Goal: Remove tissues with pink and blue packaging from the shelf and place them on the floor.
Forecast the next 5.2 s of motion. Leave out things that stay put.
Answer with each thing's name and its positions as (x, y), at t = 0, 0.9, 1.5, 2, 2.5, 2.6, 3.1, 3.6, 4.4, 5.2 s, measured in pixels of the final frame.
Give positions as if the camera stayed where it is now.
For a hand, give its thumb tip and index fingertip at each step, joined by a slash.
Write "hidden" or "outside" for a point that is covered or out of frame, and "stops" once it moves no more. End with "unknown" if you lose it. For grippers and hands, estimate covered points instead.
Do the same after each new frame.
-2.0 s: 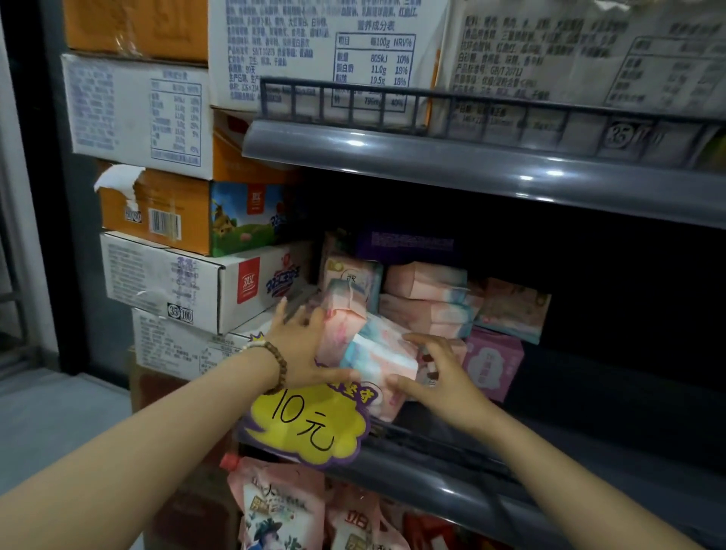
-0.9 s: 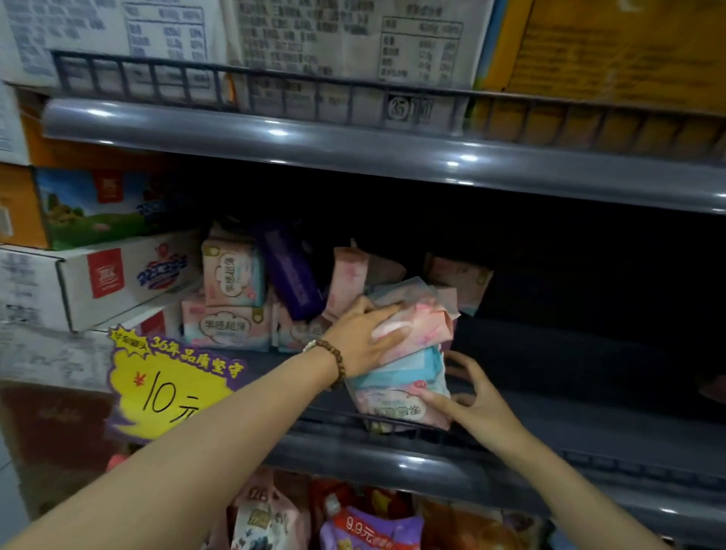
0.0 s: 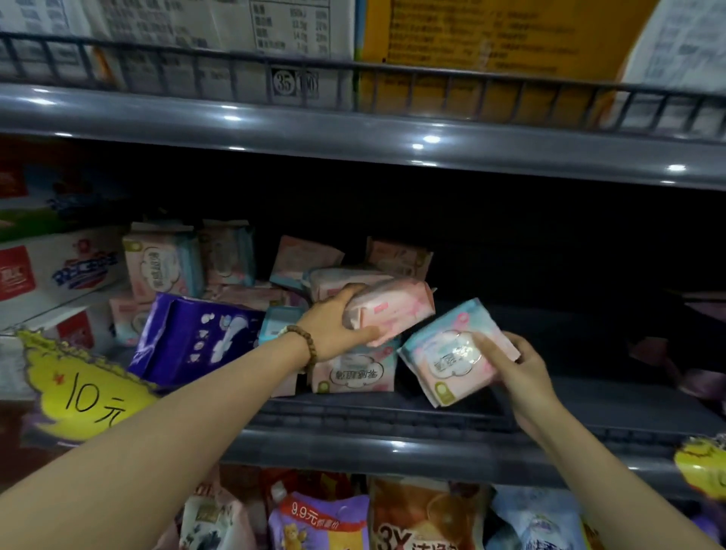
pink and blue tissue pack: (456, 354) (282, 509) outside outside outside outside outside outside outside outside
pink and blue tissue pack: (389, 310) outside outside outside outside outside outside outside hidden hidden
purple pad pack: (198, 340) (198, 340) (198, 340) (198, 340) (198, 340) (198, 340) (198, 340) (198, 340) (187, 342) (157, 364)
left hand: (389, 328)/(368, 288) (231, 500)/(298, 497) outside outside outside outside outside outside (155, 395)/(119, 331) (83, 323)/(98, 346)
right hand: (471, 338)/(480, 335) (321, 422)/(322, 427) outside outside/(101, 543) outside outside outside outside (231, 426)/(233, 396) (172, 464)/(231, 306)

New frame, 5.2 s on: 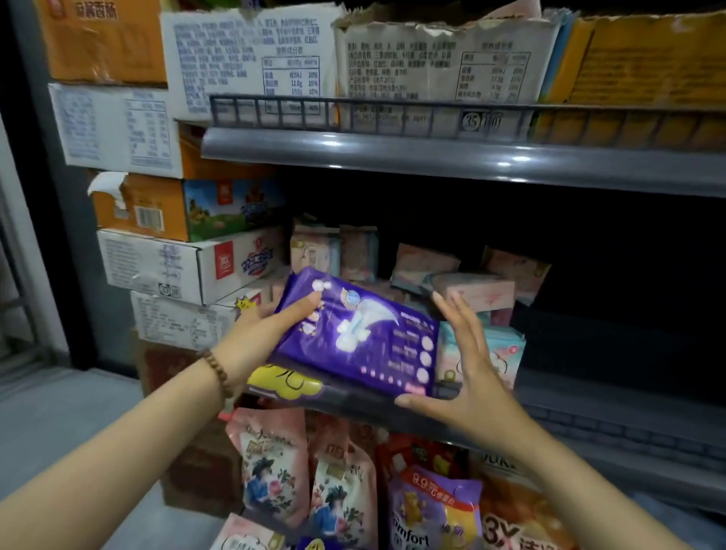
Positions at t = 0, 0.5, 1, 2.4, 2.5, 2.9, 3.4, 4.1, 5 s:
purple pad pack: (357, 335) (307, 536) (348, 541) outside stops
pink and blue tissue pack: (490, 357) (490, 357) (490, 357) (490, 357) (490, 357) (478, 354) (509, 346) (362, 416) outside
pink and blue tissue pack: (410, 340) (410, 340) (410, 340) (410, 340) (410, 340) (415, 337) (408, 313) (312, 458) outside
left hand: (323, 298)/(321, 317) (240, 495)/(282, 492) (306, 516)/(303, 532) (407, 428)/(391, 389) (428, 393)/(407, 351) (446, 334)/(408, 294) (392, 301)/(387, 289) (314, 430)/(315, 415) outside
right hand: (397, 403)/(433, 294) (348, 486)/(332, 510) (368, 522)/(382, 521) (459, 452)/(455, 417) (478, 416)/(478, 378) (484, 366)/(517, 326) (525, 339)/(531, 333) (390, 419)/(368, 411) outside

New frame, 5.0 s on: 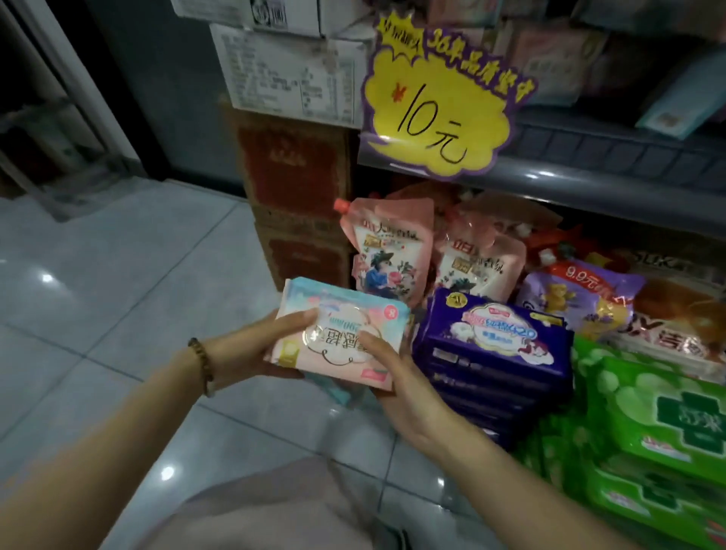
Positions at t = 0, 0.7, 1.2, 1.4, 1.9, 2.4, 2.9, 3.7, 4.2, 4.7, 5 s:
pink and blue tissue pack: (340, 332) (359, 424) (358, 420) (356, 419) (358, 432) stops
pink and blue tissue pack: (329, 365) (356, 447) (354, 443) (352, 440) (368, 456) stops
pink and blue tissue pack: (686, 96) (686, 96) (686, 96) (686, 96) (686, 96) (686, 96) (717, 90) (709, 89) outside (698, 146) (697, 150)
pink and blue tissue pack: outside outside outside outside outside outside outside (666, 5) (649, 59) stops
left hand: (320, 328)/(330, 321) (349, 399)/(350, 423) (349, 396)/(344, 409) (338, 389)/(328, 391) (390, 323)/(378, 302) (687, 133)/(634, 100) outside/(684, 20) outside/(700, 37) outside outside/(719, 65) outside
right hand: (355, 335)/(360, 318) (367, 407)/(365, 415) (368, 406)/(374, 410) (379, 420)/(387, 412) (459, 363)/(440, 333) outside outside outside outside outside outside

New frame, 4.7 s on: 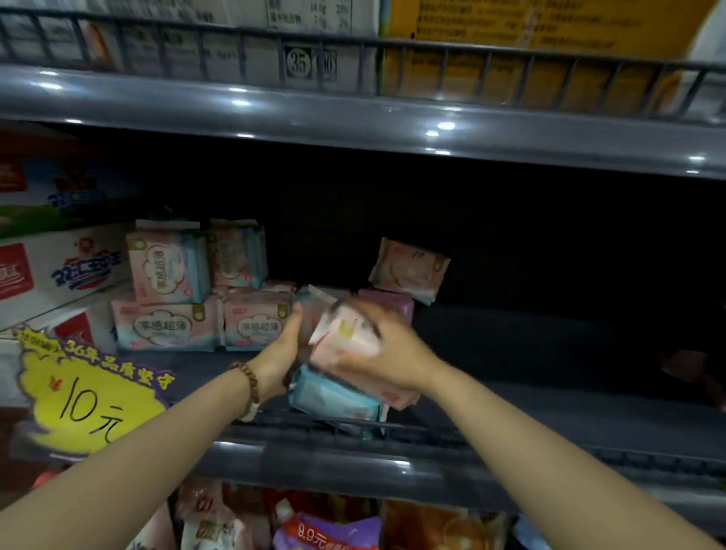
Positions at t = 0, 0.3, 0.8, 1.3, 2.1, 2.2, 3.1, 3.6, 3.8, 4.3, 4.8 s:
pink and blue tissue pack: (357, 352) (358, 360) (284, 315) outside outside outside outside stops
pink and blue tissue pack: (337, 403) (336, 408) (271, 381) outside outside outside outside stops
pink and blue tissue pack: (321, 306) (321, 306) (321, 306) (321, 306) (321, 306) (321, 306) (321, 306) (321, 306) (321, 306) (328, 334) (311, 348)
left hand: (301, 299)/(337, 339) (334, 326)/(347, 351) (258, 299)/(278, 291) outside outside outside outside (193, 479)/(217, 407) (300, 396)/(289, 336) (365, 337)/(344, 292) (311, 324)/(261, 317)
right hand: (325, 362)/(342, 298) (385, 312)/(395, 315) (313, 320)/(322, 299) outside outside outside outside (287, 458)/(294, 415) (361, 388)/(375, 353) (417, 284)/(450, 275) (389, 268)/(415, 269)

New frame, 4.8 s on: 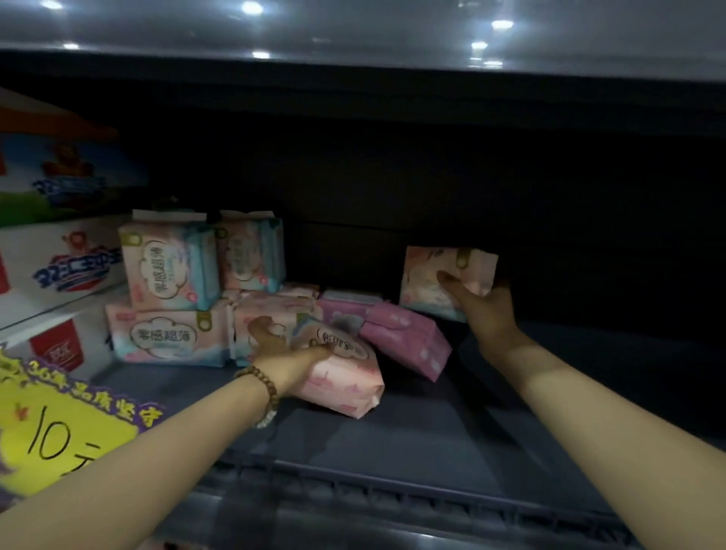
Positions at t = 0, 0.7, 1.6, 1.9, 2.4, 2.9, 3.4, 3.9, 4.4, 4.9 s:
pink and blue tissue pack: (335, 365) outside outside outside outside stops
pink and blue tissue pack: (447, 282) (205, 453) outside outside outside outside outside outside stops
small bright pink pack: (406, 338) (406, 338) (406, 338) (406, 338) (406, 338) (406, 338) (406, 338) (406, 338) (395, 375) (392, 372)
left hand: (336, 339)/(277, 326) (120, 374)/(194, 398) outside outside outside outside outside outside (370, 394)/(334, 358) (391, 367)/(351, 333)
right hand: (434, 271)/(464, 272) (304, 396)/(245, 405) outside outside outside outside outside outside (440, 373)/(461, 361) (427, 324)/(417, 328)

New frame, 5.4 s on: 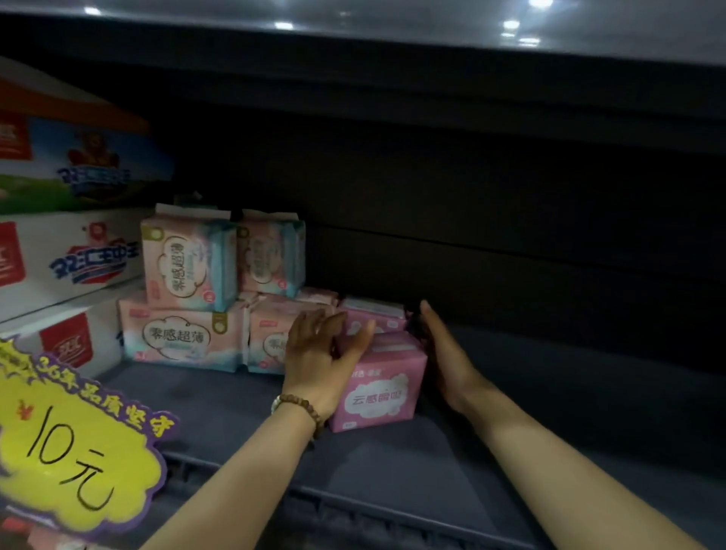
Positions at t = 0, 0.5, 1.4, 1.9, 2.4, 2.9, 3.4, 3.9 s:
small bright pink pack: (380, 386) (379, 385) (381, 447) (381, 447) (393, 373) (361, 262) outside outside
small bright pink pack: (372, 318) (372, 318) (513, 435) (470, 381) (402, 436) (374, 355) hidden outside
left hand: (374, 329)/(347, 302) (387, 339)/(359, 337) (500, 395)/(478, 355) (409, 356)/(342, 320) (413, 466)/(351, 350) (363, 328)/(357, 310) outside outside
right hand: (412, 300)/(399, 313) (365, 326)/(390, 318) (563, 354)/(533, 328) (483, 419)/(490, 367) (411, 478)/(427, 381) (430, 331)/(421, 281) outside outside

